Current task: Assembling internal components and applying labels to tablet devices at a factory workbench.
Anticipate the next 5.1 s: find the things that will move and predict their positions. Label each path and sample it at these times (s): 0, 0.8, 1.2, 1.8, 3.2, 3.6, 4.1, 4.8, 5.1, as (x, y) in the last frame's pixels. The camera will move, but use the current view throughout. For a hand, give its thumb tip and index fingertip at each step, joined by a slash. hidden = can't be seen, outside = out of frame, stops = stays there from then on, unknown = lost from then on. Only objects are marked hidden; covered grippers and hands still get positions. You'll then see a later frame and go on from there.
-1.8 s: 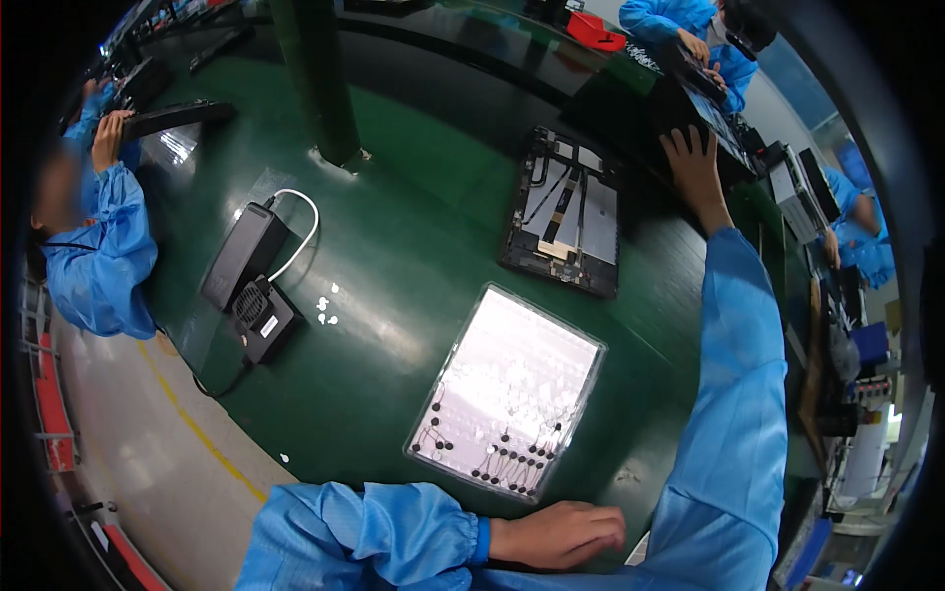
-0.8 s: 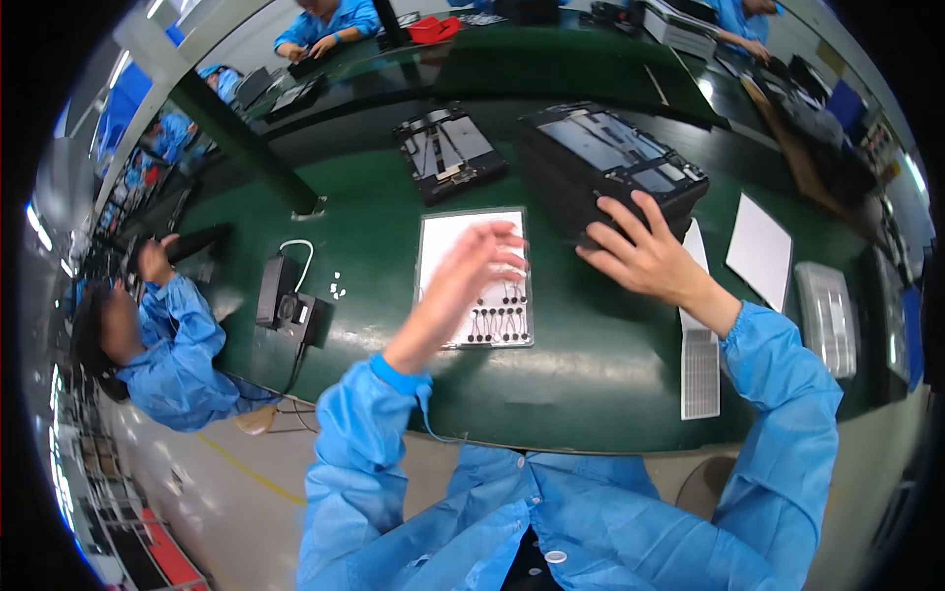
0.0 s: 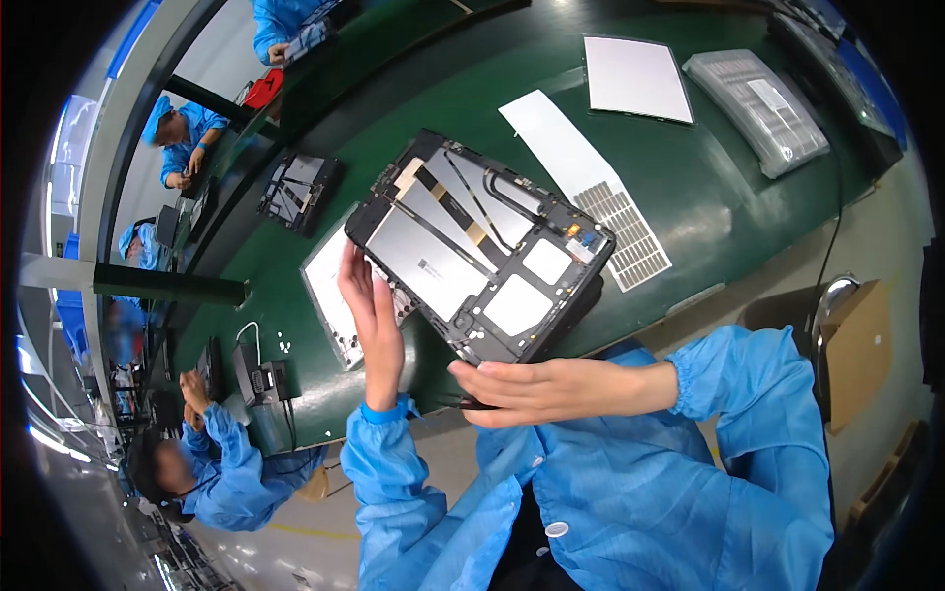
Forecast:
open tablet chassis: (480, 244) (467, 253) (545, 252) (506, 287) (491, 204) stops
stack of black tablet chassis: (509, 295) (506, 294) (542, 316) (559, 345) hidden hidden hidden hidden hidden
black tweezers: (449, 300) (449, 300) hidden hidden (648, 138) (644, 144) (662, 119) (442, 83) (445, 88)
left hand: (377, 276)/(352, 242) (369, 199)/(387, 194) (430, 240)/(430, 225) (436, 368)/(423, 325) (652, 280)/(665, 242) (657, 286)/(672, 238) (672, 292)/(678, 248) (408, 175)/(378, 145) (409, 175)/(382, 144)
right hand: (508, 399)/(482, 391) (628, 332)/(654, 304) (645, 356)/(677, 327) (675, 274)/(671, 233) (632, 139)/(628, 142) (626, 152)/(625, 152) (647, 111)/(641, 117) (397, 97)/(420, 106) (396, 96)/(423, 110)

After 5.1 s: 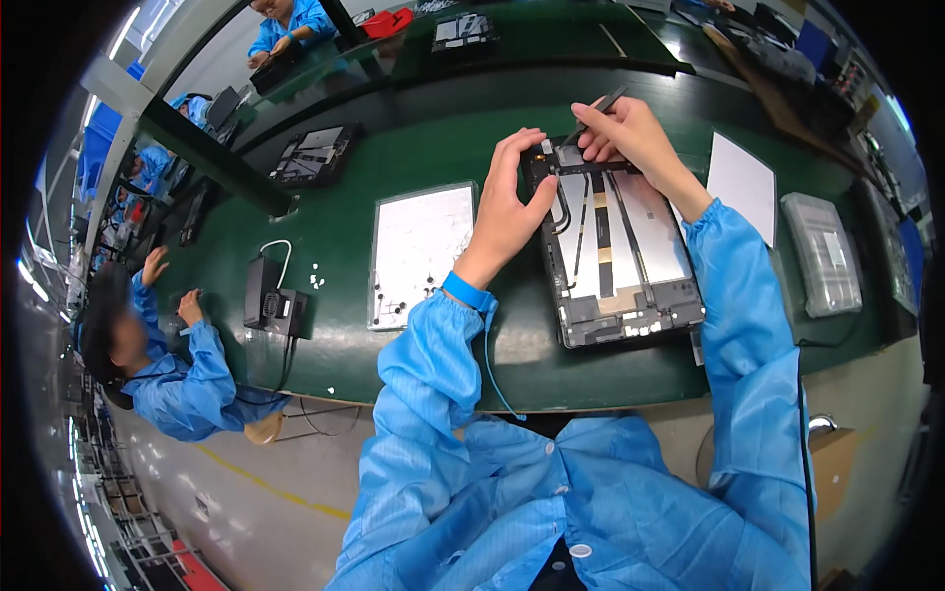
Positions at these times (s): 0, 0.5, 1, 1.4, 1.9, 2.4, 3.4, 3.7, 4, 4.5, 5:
black tweezers: (594, 117) (592, 113) (707, 120) (725, 247) (730, 247) (662, 118) (642, 121) (646, 116) (697, 98) (684, 100) (573, 135)
small black wired component: hidden hidden hidden hidden hidden hidden hidden hidden hidden (463, 262) (438, 218)
left hand: (551, 180)/(541, 138) (549, 180)/(550, 151) (556, 177)/(560, 162) (673, 223)/(684, 232) (665, 238)/(676, 244) (600, 125)/(615, 119) (596, 157)/(608, 148) (601, 163)/(614, 156) (540, 139)/(559, 118) (454, 262)/(452, 255) (432, 225)/(428, 222)
right hand: (574, 104)/(581, 128) (569, 112)/(576, 127) (689, 117)/(677, 116) (723, 242)/(714, 242) (725, 239)/(717, 243) (657, 100)/(647, 121) (630, 109)/(628, 127) (639, 104)/(633, 112) (674, 91)/(661, 85) (661, 97)/(646, 83) (493, 157)/(485, 159)

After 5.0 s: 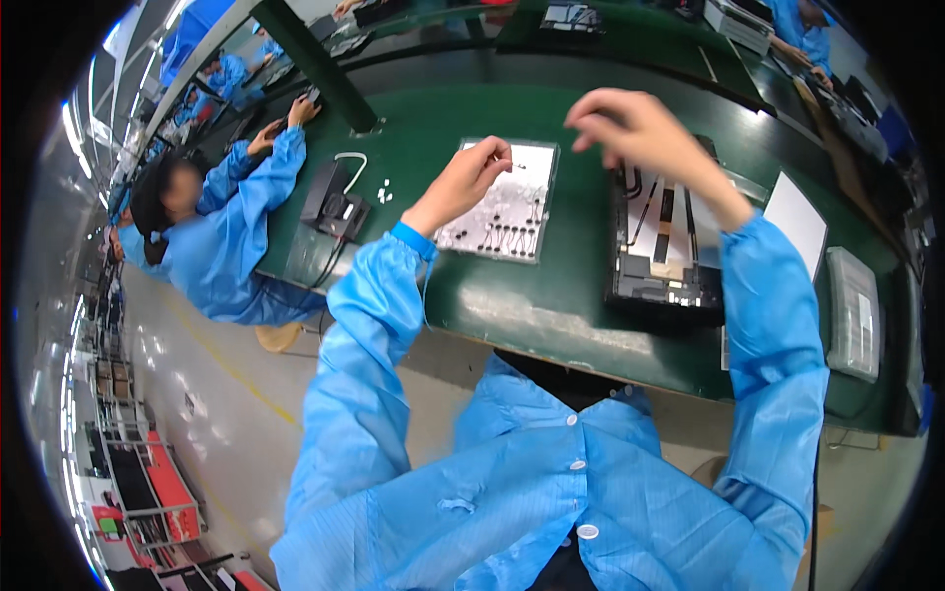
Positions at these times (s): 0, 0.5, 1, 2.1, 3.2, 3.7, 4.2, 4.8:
black tweezers: (652, 125) (537, 143) (538, 145) (530, 146) (717, 166) (709, 155) (709, 154) (751, 242)
small black wired component: (515, 164) (505, 152) (508, 147) (505, 151) (695, 160) (689, 157) (682, 159) hidden
left hand: (508, 168)/(505, 165) (503, 160)/(497, 147) (499, 149)/(496, 140) (497, 154)/(502, 160) (693, 164)/(685, 154) (687, 165)/(685, 156) (685, 159)/(679, 153) (629, 209)/(589, 153)
right hand: (581, 117)/(573, 119) (518, 152)/(524, 148) (518, 146)/(523, 140) (511, 149)/(515, 142) (705, 163)/(707, 158) (691, 160)/(693, 155) (683, 154)/(695, 150) (729, 221)/(734, 220)

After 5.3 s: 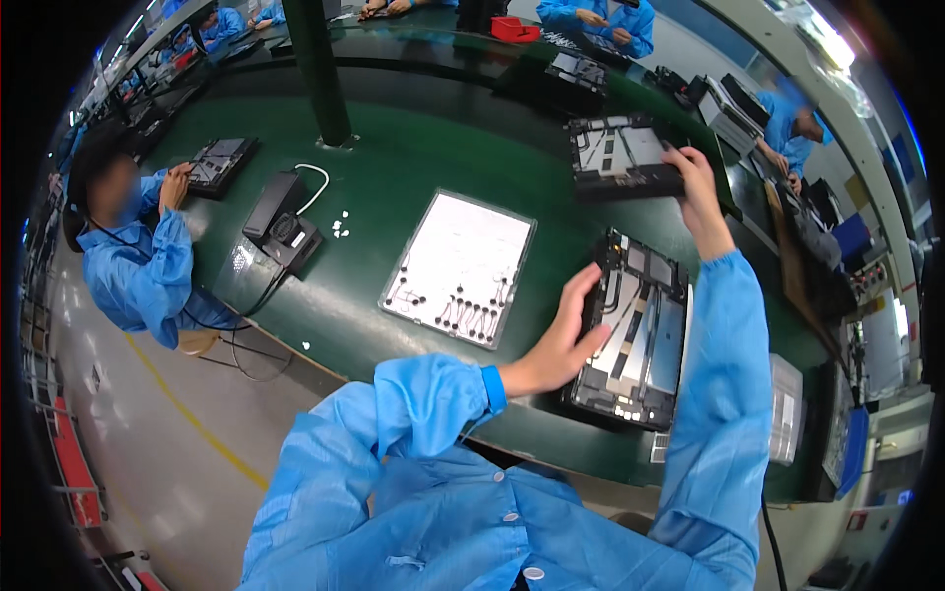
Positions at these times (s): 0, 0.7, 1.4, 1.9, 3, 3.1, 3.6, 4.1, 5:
open tablet chassis: (620, 152) (551, 146) stops
black tweezers: (673, 152) (698, 263) (704, 373) (699, 376) (662, 242) (662, 243) (664, 242) (741, 262) (696, 375)
left hand: (602, 325)/(592, 267) (584, 320)/(589, 266) (650, 455)/(671, 448) (648, 455)/(669, 449) (617, 283)/(611, 227) (616, 282)/(611, 230) (608, 278)/(616, 250) (611, 264)/(622, 251) (661, 340)/(658, 350)
right hand: (663, 152)/(674, 146) (788, 230)/(769, 211) (702, 369)/(694, 364) (696, 371)/(690, 372) (661, 226)/(651, 235) (659, 227)/(651, 238) (653, 227)/(649, 238) (727, 245)/(714, 244) (700, 368)/(692, 369)

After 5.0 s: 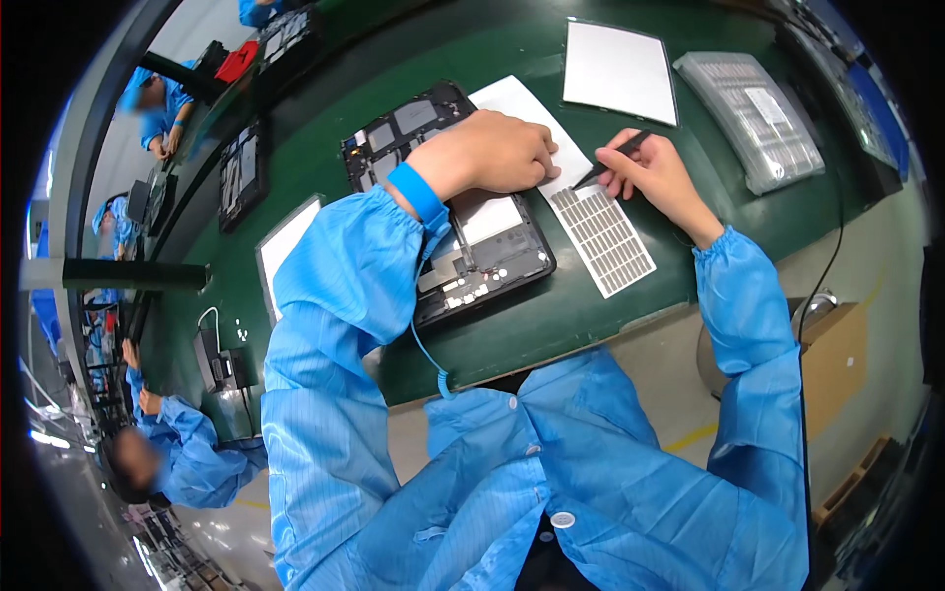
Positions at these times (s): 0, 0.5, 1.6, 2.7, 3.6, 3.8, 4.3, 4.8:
black tweezers: (611, 160) (490, 52) (483, 54) (312, 240) (288, 243) (284, 240) (284, 213) (281, 222)
small black wired component: hidden hidden hidden (335, 260) (297, 265) stops
left hand: (530, 161)/(548, 169) (403, 130)/(416, 118) (429, 133)/(438, 118) (256, 279)/(259, 280) (302, 273)/(304, 258) (285, 273)/(287, 259) (293, 265)/(280, 268) (296, 269)/(283, 270)
right hand: (604, 150)/(604, 156) (474, 42)/(479, 56) (459, 51)/(469, 60) (339, 253)/(321, 253) (298, 256)/(284, 253) (287, 252)/(274, 248) (276, 252)/(273, 225) (281, 256)/(274, 231)

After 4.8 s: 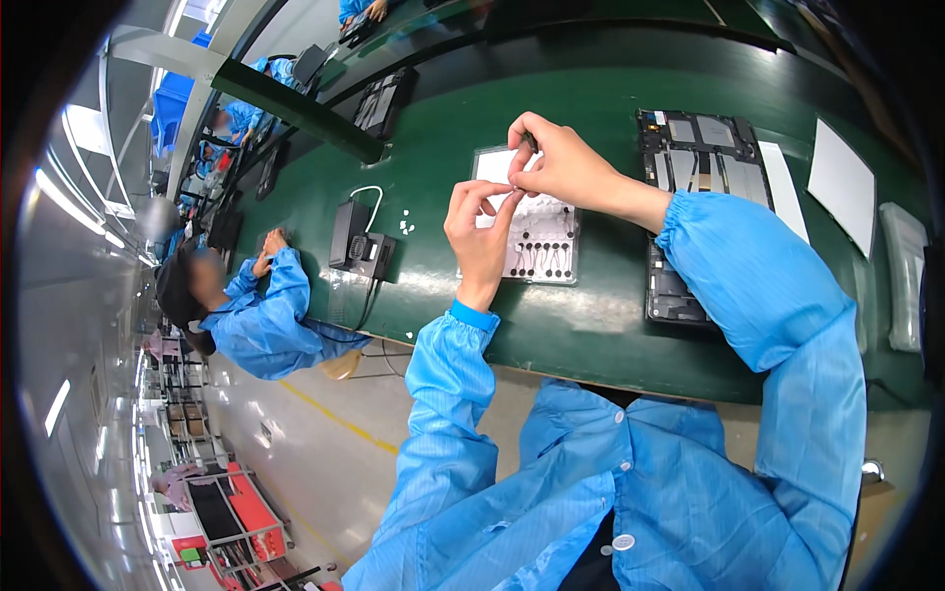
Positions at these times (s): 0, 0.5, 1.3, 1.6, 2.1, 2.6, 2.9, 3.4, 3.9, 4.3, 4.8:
open tablet chassis: (703, 189) (703, 189) (703, 189) (703, 189) (703, 189) (703, 189) (703, 189) (703, 189) (716, 209) (636, 49) (604, 60)
black tweezers: (530, 142) (533, 143) (528, 157) hidden hidden hidden hidden (757, 130) (790, 213) (707, 31) (830, 81)
small black wired component: (517, 188) (528, 193) (496, 204) (636, 155) hidden hidden hidden (727, 147) hidden hidden hidden
left hand: (518, 194)/(507, 187) (526, 201)/(518, 196) (497, 204)/(490, 200) (631, 158)/(622, 151) (733, 138)/(727, 129) (733, 152)/(722, 146) (736, 155)/(725, 150) (721, 142)/(713, 130) (684, 201)/(637, 128) (633, 181)/(603, 139) (677, 215)/(670, 174)
right hand: (515, 173)/(517, 146) (523, 172)/(522, 147) (530, 182)/(524, 155) (684, 137)/(690, 92) (737, 127)/(741, 116) (736, 137)/(737, 112) (735, 140)/(738, 111) (733, 141)/(739, 112) (757, 207)/(777, 184) (685, 36)/(701, 25) (810, 64)/(790, 60)

